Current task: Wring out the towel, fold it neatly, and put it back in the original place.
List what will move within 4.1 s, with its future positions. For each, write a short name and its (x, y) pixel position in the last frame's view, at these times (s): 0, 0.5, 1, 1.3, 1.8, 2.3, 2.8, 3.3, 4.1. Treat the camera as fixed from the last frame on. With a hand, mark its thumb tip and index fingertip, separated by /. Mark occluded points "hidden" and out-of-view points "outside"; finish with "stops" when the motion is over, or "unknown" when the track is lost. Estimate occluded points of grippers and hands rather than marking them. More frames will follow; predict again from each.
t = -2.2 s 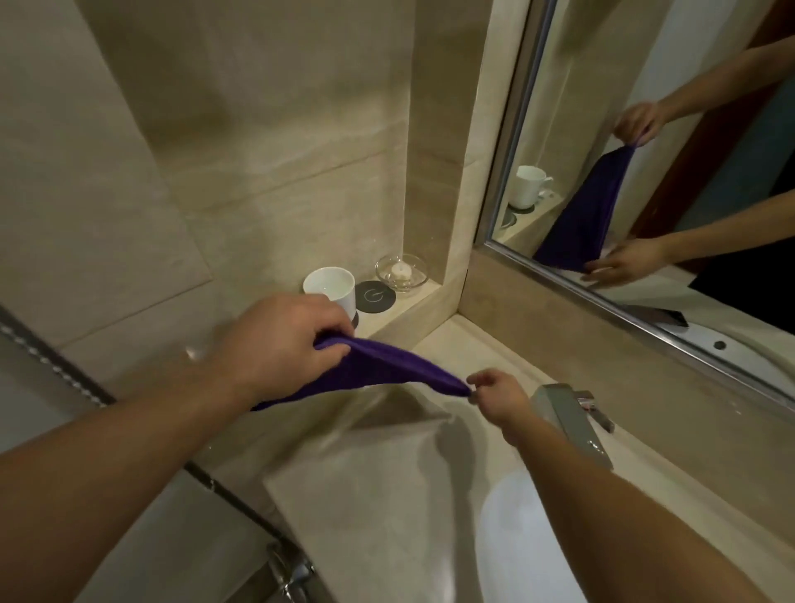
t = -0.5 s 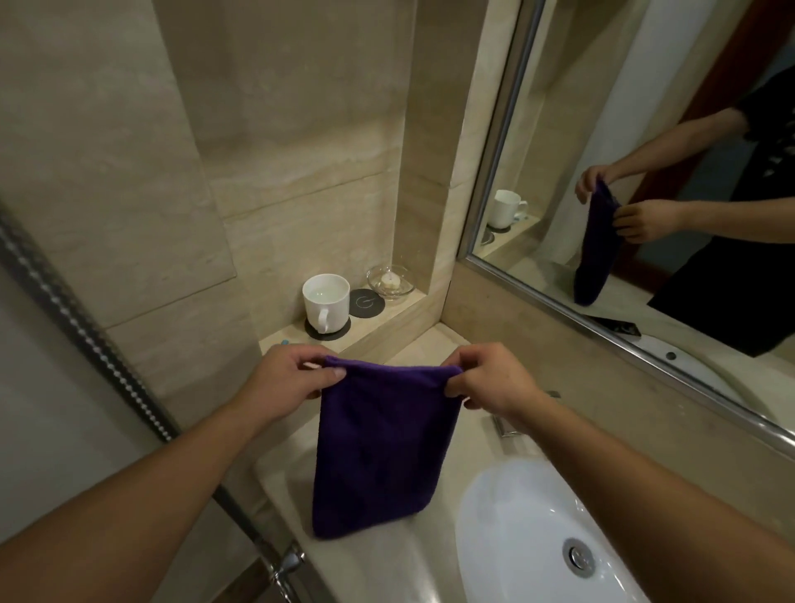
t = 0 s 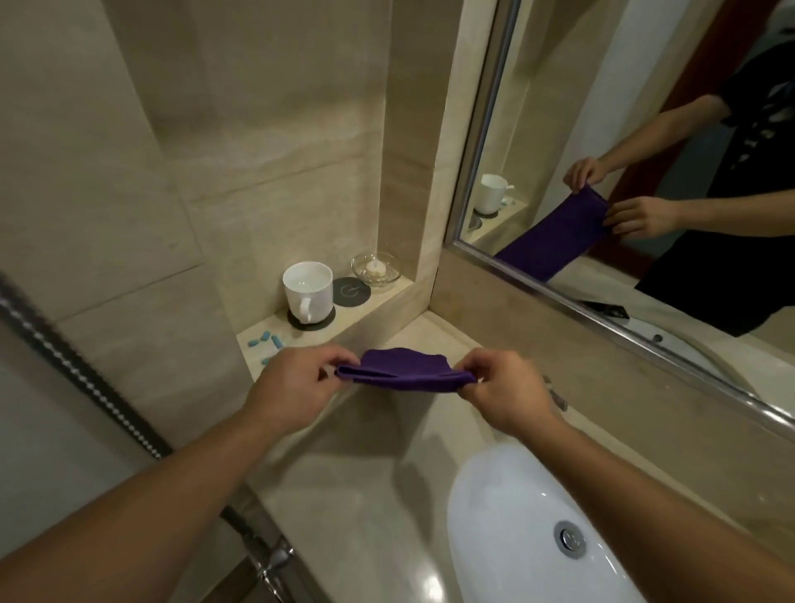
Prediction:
purple towel: (405, 372) (393, 438) (394, 425) (393, 432) (392, 441) (400, 427) (411, 406) (602, 433) outside
left hand: (348, 376)/(364, 365) (343, 450)/(353, 436) (362, 381)/(365, 371) (362, 394)/(366, 381) (370, 395)/(373, 393) (371, 393)/(383, 385) (367, 369)/(386, 360) (550, 318)/(593, 323) outside
right hand: (457, 383)/(449, 375) (442, 465)/(434, 458) (435, 393)/(433, 390) (441, 404)/(436, 395) (424, 405)/(419, 401) (442, 414)/(437, 410) (466, 406)/(460, 392) (774, 433)/(694, 403) outside

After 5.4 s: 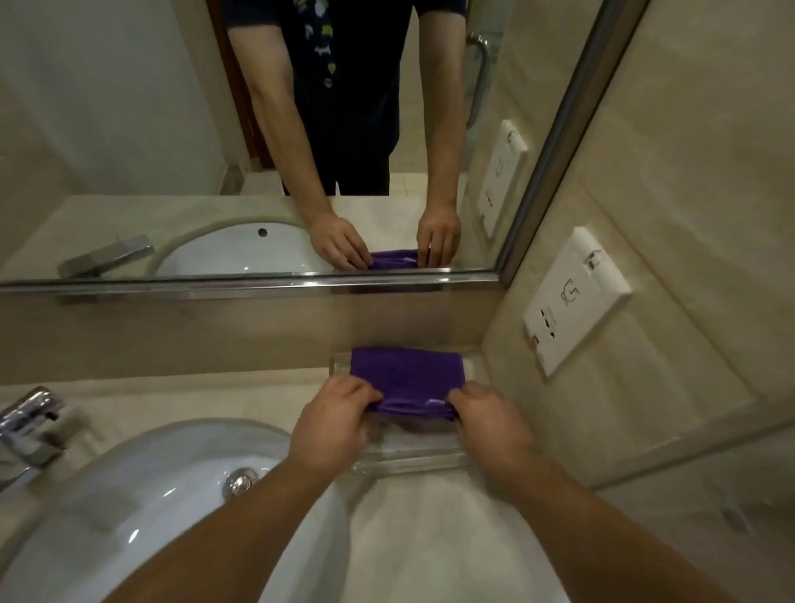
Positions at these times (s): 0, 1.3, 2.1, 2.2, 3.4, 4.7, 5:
purple towel: (407, 380) (401, 400) stops
left hand: (360, 420)/(378, 398) (406, 384)/(395, 349) (403, 404)/(387, 370) (402, 403)/(387, 363) (388, 429)/(386, 429) (389, 400)/(339, 367) (394, 379)/(362, 341)
right hand: (469, 430)/(456, 417) (407, 371)/(409, 345) (435, 401)/(444, 364) (434, 397)/(442, 361) (451, 418)/(450, 420) (408, 390)/(436, 353) (409, 390)/(432, 351)

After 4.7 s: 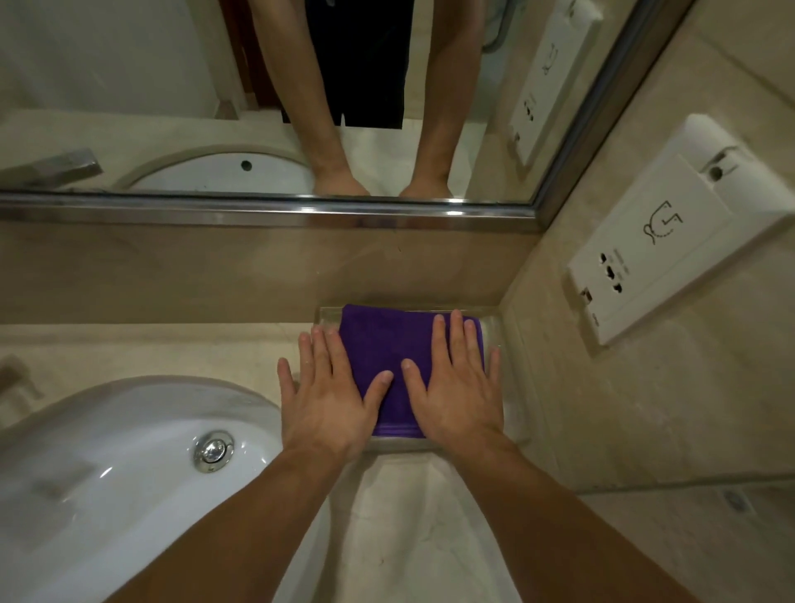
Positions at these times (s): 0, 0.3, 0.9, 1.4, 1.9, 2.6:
left hand: (385, 365)/(325, 324) (392, 341)/(354, 292) (408, 355)/(400, 307) (418, 355)/(398, 303) (415, 347)/(406, 300) (406, 346)/(386, 300)
right hand: (409, 355)/(446, 311) (411, 355)/(441, 309) (422, 345)/(424, 306) (426, 342)/(426, 303) (427, 342)/(440, 305) (425, 344)/(451, 308)

